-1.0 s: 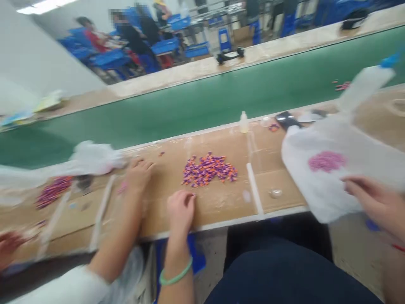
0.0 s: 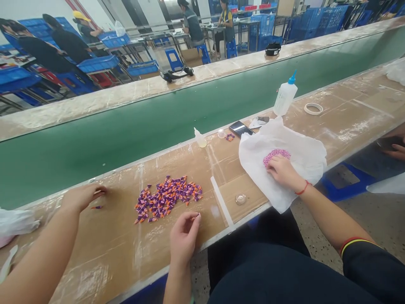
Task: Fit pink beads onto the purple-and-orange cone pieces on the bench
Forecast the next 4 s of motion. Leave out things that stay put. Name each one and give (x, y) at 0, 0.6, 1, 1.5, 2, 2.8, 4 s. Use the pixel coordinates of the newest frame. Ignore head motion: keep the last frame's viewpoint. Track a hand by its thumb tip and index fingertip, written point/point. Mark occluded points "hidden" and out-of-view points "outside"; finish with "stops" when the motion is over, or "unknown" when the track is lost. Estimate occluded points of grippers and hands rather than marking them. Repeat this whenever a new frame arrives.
purple-and-orange cone piece: (199, 215) (196, 221) (237, 210) hidden hidden hidden (223, 217)
left hand: (200, 217)/(198, 218) (192, 219)/(192, 221) (235, 211)/(236, 214) (266, 213)/(264, 214) (255, 209)/(253, 216) (251, 211)/(249, 219) (223, 221)/(222, 217)
right hand: (268, 170)/(269, 173) (275, 164)/(274, 162) (271, 186)/(274, 189) (263, 212)/(264, 217) (264, 206)/(258, 205) (253, 211)/(258, 219) (239, 201)/(247, 205)

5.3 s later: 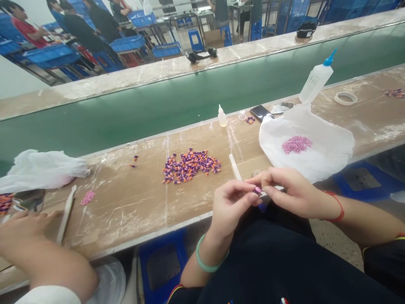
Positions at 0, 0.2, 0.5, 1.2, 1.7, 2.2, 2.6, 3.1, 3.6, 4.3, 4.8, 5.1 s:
purple-and-orange cone piece: (256, 191) (258, 192) (260, 191) (260, 191) (256, 187) (210, 192) stops
small pink bead: (259, 190) (260, 191) (262, 190) (261, 190) (257, 185) (212, 192) stops
purple-and-orange cone piece: hidden hidden hidden hidden hidden hidden hidden (197, 177) (213, 179) (274, 190) (283, 184) (283, 185)
left hand: (260, 196)/(256, 192) (260, 197)/(256, 193) (261, 196)/(258, 192) (262, 195)/(257, 192) (258, 188)/(254, 188) (207, 188)/(208, 189) (207, 174)/(209, 174) (198, 174)/(195, 175) (212, 180)/(210, 177) (275, 188)/(271, 190) (286, 182)/(280, 187) (284, 182)/(279, 188)
right hand: (264, 190)/(271, 199) (265, 191)/(271, 200) (265, 193)/(274, 200) (265, 192)/(273, 200) (268, 181)/(264, 183) (303, 155)/(304, 153) (295, 153)/(296, 153) (298, 150)/(296, 151) (302, 145)/(303, 143) (292, 175)/(292, 177) (285, 185)/(290, 185) (283, 185)/(285, 189)

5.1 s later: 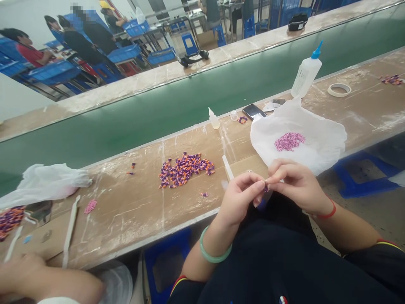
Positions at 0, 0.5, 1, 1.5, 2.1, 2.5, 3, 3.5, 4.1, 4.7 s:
purple-and-orange cone piece: (266, 186) (257, 186) (248, 186) (238, 187) (227, 197) (224, 195) (231, 197) (237, 198) (239, 197) (239, 195)
small pink bead: hidden hidden hidden hidden hidden hidden (232, 195) (238, 198) (240, 195) (239, 194)
left hand: (266, 182)/(264, 188) (261, 184)/(263, 190) (263, 199)/(272, 198) (239, 188)/(239, 181) (235, 196)/(233, 198) (233, 195)/(230, 196) (241, 201)/(235, 199) (246, 203)/(239, 200) (247, 200)/(243, 200) (246, 198)/(241, 197)
right hand: (266, 185)/(267, 189) (268, 187)/(264, 181) (270, 194)/(274, 202) (266, 187)/(271, 196) (250, 175)/(257, 176) (249, 175)/(256, 178) (246, 190)/(252, 197) (251, 194)/(251, 202) stops

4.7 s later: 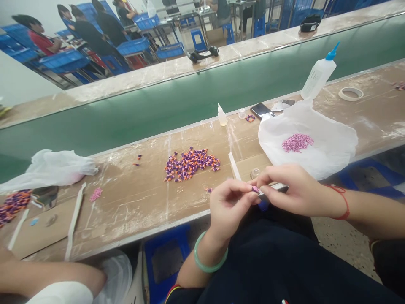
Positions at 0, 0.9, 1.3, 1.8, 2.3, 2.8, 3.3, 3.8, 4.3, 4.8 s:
purple-and-orange cone piece: (256, 189) (252, 190) (207, 191) stops
small pink bead: (257, 188) (253, 189) (210, 191) stops
purple-and-orange cone piece: hidden hidden hidden hidden hidden (233, 197) (243, 193) hidden hidden hidden
left hand: (258, 194)/(253, 193) (257, 194)/(253, 193) (205, 194)/(205, 195) (216, 169)/(220, 172) (219, 178)/(218, 180) (233, 197)/(230, 200) (244, 191)/(242, 195) (270, 175)/(270, 175) (269, 181)/(270, 176) (270, 186)/(272, 173)
right hand: (262, 190)/(259, 197) (258, 193)/(259, 201) (288, 154)/(284, 157) (299, 148)/(297, 150) (290, 147)/(290, 147) (291, 142)/(290, 143) (298, 143)/(298, 146) (273, 173)/(274, 174) (269, 173)/(271, 171) (274, 173)/(269, 175)

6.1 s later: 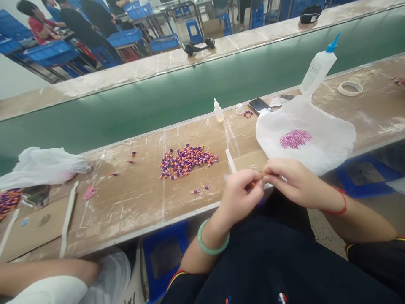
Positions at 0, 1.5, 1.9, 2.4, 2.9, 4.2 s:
purple-and-orange cone piece: hidden (234, 189) (238, 184) (247, 189) (249, 190) (251, 193)
left hand: (261, 182)/(261, 190) (237, 188)/(235, 188) (239, 185)/(236, 183) (249, 193)/(245, 192) (244, 193)/(250, 199) (247, 198)/(251, 202)
right hand: (265, 177)/(268, 186) (259, 167)/(260, 174) (248, 175)/(252, 181) (256, 187)/(258, 191) (253, 193)/(261, 196) (257, 192)/(260, 198)

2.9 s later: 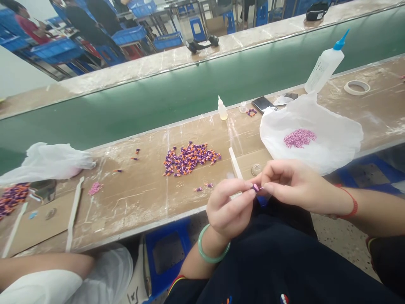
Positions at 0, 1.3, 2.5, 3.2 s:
left hand: (250, 191)/(256, 197) (252, 196)/(257, 200) (263, 200)/(242, 180) (263, 195)/(259, 197)
right hand: (260, 190)/(267, 194) (264, 189)/(267, 196) (271, 184)/(272, 193) (271, 191)/(268, 200)

